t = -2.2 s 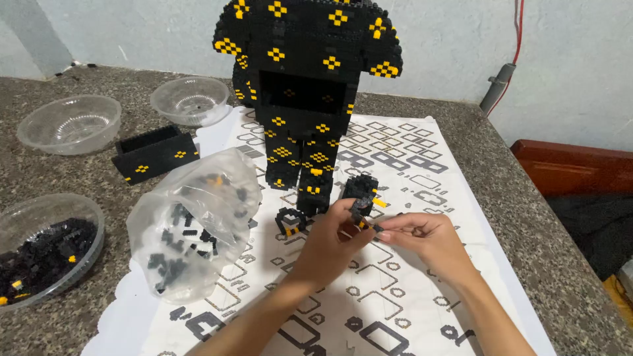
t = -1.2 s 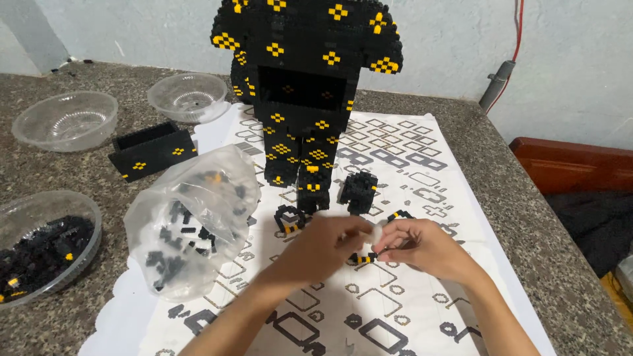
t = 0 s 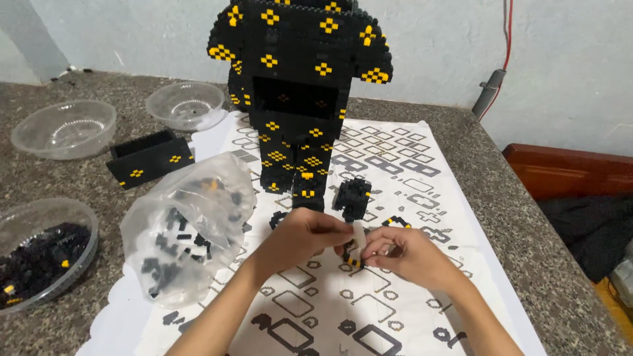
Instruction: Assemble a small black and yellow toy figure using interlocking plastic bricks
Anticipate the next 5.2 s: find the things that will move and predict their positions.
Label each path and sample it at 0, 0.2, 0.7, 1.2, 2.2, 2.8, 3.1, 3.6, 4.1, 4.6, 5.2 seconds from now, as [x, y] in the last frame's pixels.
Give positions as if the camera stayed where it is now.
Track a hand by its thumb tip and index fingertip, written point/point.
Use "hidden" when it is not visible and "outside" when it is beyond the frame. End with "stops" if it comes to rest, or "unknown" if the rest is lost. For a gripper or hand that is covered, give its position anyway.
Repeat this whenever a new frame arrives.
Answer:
small white plastic hammer: [355, 235] [351, 232] [346, 242] [348, 230] [350, 230] [354, 257] [362, 251] [367, 258] [373, 254] [370, 259] [352, 257]
left hand: [347, 237]/[355, 236] [344, 235]/[349, 234] [341, 242]/[347, 246] [344, 231]/[350, 235] [348, 231]/[352, 239] [352, 258]/[336, 275] [358, 252]/[357, 268] [373, 258]/[370, 259] [377, 253]/[365, 275] [366, 262]/[371, 264] [344, 260]/[348, 258]
right hand: [367, 262]/[363, 252] [370, 262]/[362, 251] [371, 265]/[363, 254] [370, 266]/[362, 258] [371, 266]/[364, 253] [374, 264]/[366, 252] [373, 267]/[364, 255] [375, 259]/[365, 251] [376, 259]/[366, 253] [376, 261]/[364, 254] [382, 259]/[366, 253]

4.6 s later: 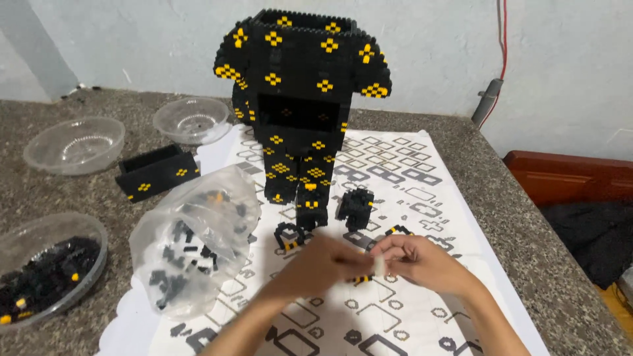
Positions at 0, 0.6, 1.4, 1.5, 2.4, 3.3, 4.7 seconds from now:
black and yellow brick ring assembly: [361, 274] [360, 268] [360, 269] [360, 269] [358, 265] [369, 246] [370, 233]
small white plastic hammer: [376, 265] [357, 263] [364, 243] [363, 245] [350, 228] hidden hidden
left hand: [372, 268]/[376, 270] [349, 266]/[354, 264] [365, 240]/[348, 259] [360, 244]/[362, 253] [334, 235]/[350, 220] [364, 244]/[365, 231] [351, 234]/[351, 218]
right hand: [381, 267]/[369, 260] [387, 265]/[372, 259] [389, 266]/[371, 259] [384, 263]/[370, 258] [377, 274]/[369, 259] [387, 258]/[389, 242] [392, 243]/[394, 224]

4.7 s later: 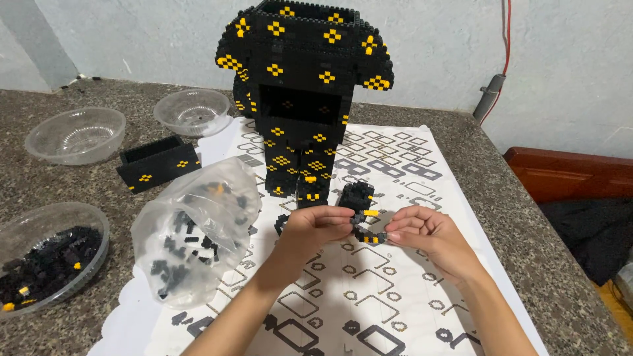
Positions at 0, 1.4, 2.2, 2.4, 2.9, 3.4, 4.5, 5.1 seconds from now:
black and yellow brick ring assembly: [369, 226] [372, 225] [364, 227] [362, 234] [374, 211] [376, 213] [370, 227] [388, 230]
left hand: [350, 228]/[350, 212] [353, 230]/[356, 214] [348, 230]/[351, 217] [342, 240]/[347, 229] [178, 249]/[194, 238] [186, 250]/[200, 242] [340, 203]/[347, 196] [344, 212]/[341, 207]
right hand: [390, 237]/[392, 219] [396, 233]/[392, 224] [380, 243]/[368, 238] [378, 249]/[367, 240] [394, 226]/[383, 220] [393, 225]/[383, 221] [391, 230]/[379, 227] [399, 213]/[386, 217]

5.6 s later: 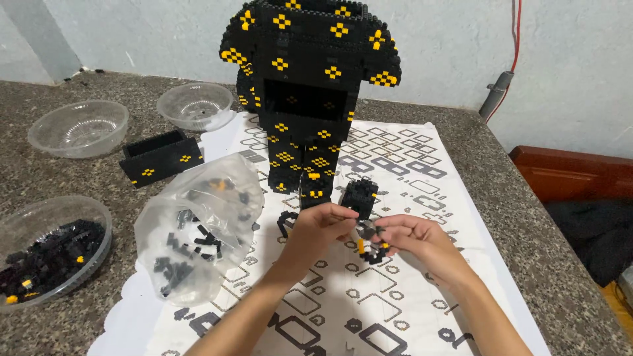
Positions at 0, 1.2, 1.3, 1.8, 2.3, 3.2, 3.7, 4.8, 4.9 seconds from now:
black and yellow brick ring assembly: [372, 244] [368, 248] [367, 249] [367, 249] [364, 249] [365, 252] [365, 253] [359, 261] [359, 262]
small black brick: [359, 222] [371, 231] [371, 230] [372, 231] [370, 231] [367, 231] [366, 229] [356, 246] [356, 246]
left hand: [357, 223]/[358, 216] [367, 234]/[368, 229] [366, 233]/[369, 228] [365, 233]/[368, 228] [363, 232]/[366, 229] [363, 239]/[367, 222] [360, 237]/[364, 224] [321, 234]/[320, 228] [322, 232]/[321, 229]
right hand: [386, 236]/[372, 224] [380, 236]/[377, 222] [380, 237]/[377, 222] [380, 237]/[378, 223] [377, 239]/[375, 224] [367, 239]/[369, 224] [367, 238]/[367, 224] [366, 255]/[364, 249] [365, 253]/[360, 248]

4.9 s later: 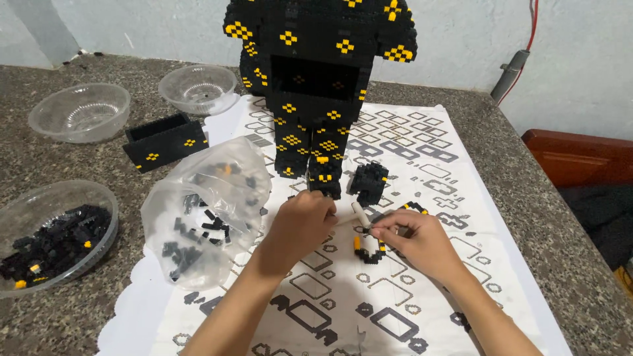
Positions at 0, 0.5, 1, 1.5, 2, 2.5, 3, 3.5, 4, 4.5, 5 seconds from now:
black and yellow brick ring assembly: [369, 246] [368, 247] [369, 246] [368, 247] [368, 247] [367, 248] [368, 245] [367, 248] [368, 245] [365, 248] [353, 241]
small white plastic hammer: [355, 217] [356, 214] [374, 215] [367, 223] [376, 213] [365, 227] [372, 214] [361, 223] [370, 221] [287, 138] [318, 172]
left hand: [331, 217]/[329, 214] [346, 220]/[346, 218] [360, 214]/[369, 210] [358, 227]/[362, 219] [366, 217]/[370, 211] [358, 227]/[361, 221] [365, 219]/[365, 212] [353, 228]/[354, 221] [358, 225]/[348, 233] [284, 148]/[296, 148] [314, 183]/[313, 174]
right hand: [375, 238]/[371, 232] [375, 250]/[372, 220] [376, 262]/[375, 213] [376, 263]/[377, 214] [375, 263]/[377, 213] [378, 265]/[377, 214] [377, 263]/[376, 214] [376, 263]/[372, 214] [376, 262]/[374, 213] [373, 263]/[371, 217] [362, 254]/[358, 218]

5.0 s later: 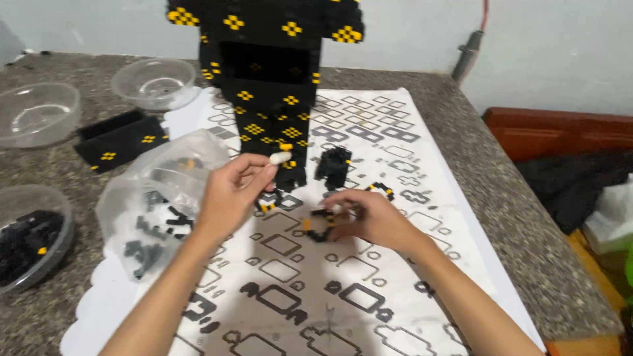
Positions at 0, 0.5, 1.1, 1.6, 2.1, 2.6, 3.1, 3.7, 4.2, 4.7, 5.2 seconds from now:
small white plastic hammer: [277, 160] [281, 187] [307, 199] [308, 201] [285, 192] [287, 192] [285, 194] [281, 194] [284, 194] [295, 215] [299, 202]
left hand: [274, 171]/[273, 163] [283, 193]/[291, 182] [302, 204]/[306, 209] [303, 207]/[307, 216] [282, 202]/[285, 195] [281, 197]/[288, 188] [281, 201]/[286, 190] [273, 201]/[278, 193] [283, 206]/[286, 196] [290, 220]/[298, 218] [290, 208]/[296, 204]
right hand: [328, 237]/[322, 203] [322, 238]/[318, 211] [324, 238]/[316, 193] [326, 237]/[318, 194] [368, 178]/[366, 163] [353, 186]/[350, 175] [351, 186]/[346, 176] [346, 195]/[339, 185] [338, 203]/[327, 192] [346, 214]/[319, 206] [357, 211]/[325, 204]

